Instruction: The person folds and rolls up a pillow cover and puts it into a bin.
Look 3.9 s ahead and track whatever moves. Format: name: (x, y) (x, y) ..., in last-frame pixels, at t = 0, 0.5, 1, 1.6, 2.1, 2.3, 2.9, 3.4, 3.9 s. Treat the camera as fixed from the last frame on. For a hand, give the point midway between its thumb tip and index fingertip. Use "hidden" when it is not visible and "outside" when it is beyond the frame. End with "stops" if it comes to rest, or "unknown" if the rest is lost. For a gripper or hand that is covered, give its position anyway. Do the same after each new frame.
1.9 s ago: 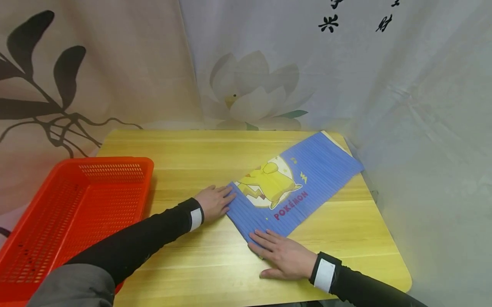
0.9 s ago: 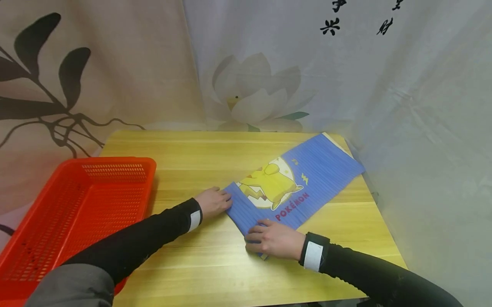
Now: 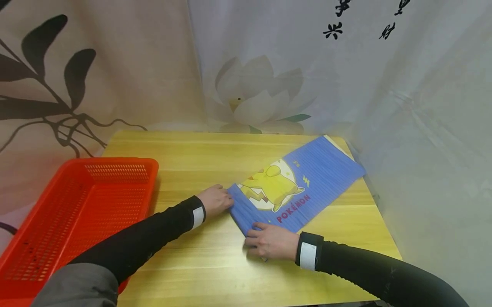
left hand: (225, 204) (216, 203) (225, 197) (228, 190) (232, 184) (238, 183) (250, 182) (239, 178) (233, 189)
right hand: (252, 250) (245, 259) (247, 259) (251, 257) (254, 252) (255, 250) (259, 243) (261, 237) (263, 232)

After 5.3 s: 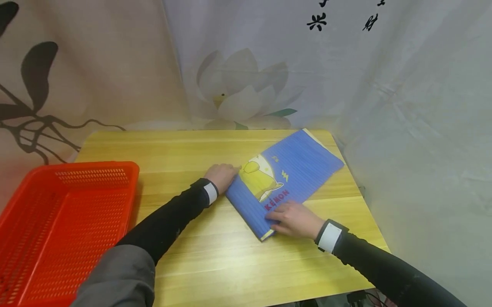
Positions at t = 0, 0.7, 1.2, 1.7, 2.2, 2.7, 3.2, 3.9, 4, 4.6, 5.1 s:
left hand: (233, 173) (233, 170) (231, 172) (233, 187) (233, 188) (233, 189) (232, 187) (229, 187) (229, 188) (234, 200) (231, 209)
right hand: (266, 223) (266, 223) (269, 213) (266, 221) (266, 226) (260, 235) (260, 238) (281, 201) (281, 201) (289, 191) (287, 193)

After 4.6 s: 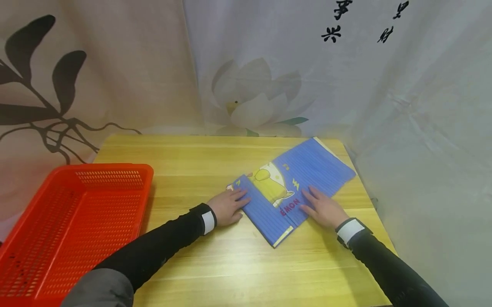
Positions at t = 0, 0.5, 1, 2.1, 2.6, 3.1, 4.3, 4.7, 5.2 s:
blue Pikachu pillow cover: (292, 187) (289, 191) (273, 202) (271, 207) (253, 206) (254, 203) stops
left hand: (243, 206) (240, 215) (233, 244) (225, 250) (221, 265) (221, 253) (222, 219) (222, 218) (220, 227)
right hand: (299, 199) (296, 202) (286, 209) (286, 189) (262, 183) (265, 187) (282, 238) (281, 238) (277, 247)

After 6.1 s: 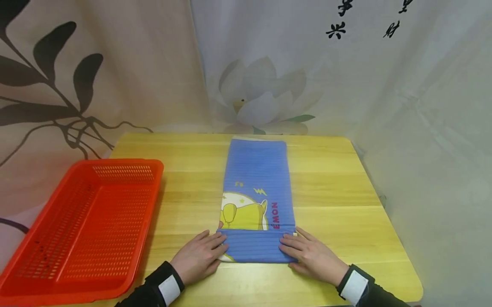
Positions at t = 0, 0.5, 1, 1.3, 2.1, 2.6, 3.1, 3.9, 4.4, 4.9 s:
blue Pikachu pillow cover: (258, 199) (258, 199) (258, 196) (258, 194) (257, 191) (257, 189) stops
left hand: (222, 253) (222, 246) (223, 238) (223, 237) (223, 222) (223, 234) (230, 236) (230, 232) (230, 230) (228, 226)
right hand: (280, 257) (285, 254) (288, 244) (289, 237) (282, 243) (284, 239) (279, 223) (281, 226) stops

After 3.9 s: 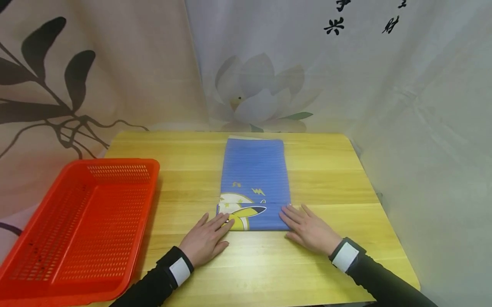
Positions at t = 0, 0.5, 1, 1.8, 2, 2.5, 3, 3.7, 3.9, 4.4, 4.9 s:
left hand: (228, 232) (228, 230) (226, 225) (224, 223) (223, 226) (224, 219) (225, 206) (221, 201) (222, 199) (224, 206) (228, 211)
right hand: (280, 225) (280, 226) (281, 227) (284, 219) (285, 217) (285, 219) (286, 214) (283, 203) (284, 201) (284, 198) (285, 192)

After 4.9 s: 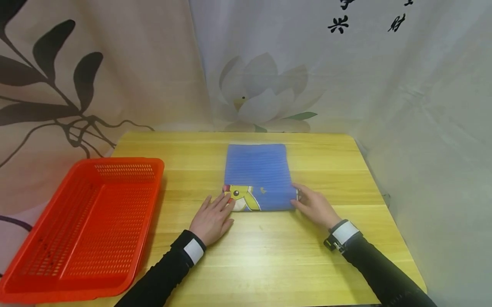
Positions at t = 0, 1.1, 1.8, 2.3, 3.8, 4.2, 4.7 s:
left hand: (231, 211) (232, 210) (230, 208) (228, 206) (230, 207) (230, 200) (230, 191)
right hand: (288, 192) (282, 205) (281, 205) (280, 204) (285, 200) (287, 200) (288, 196)

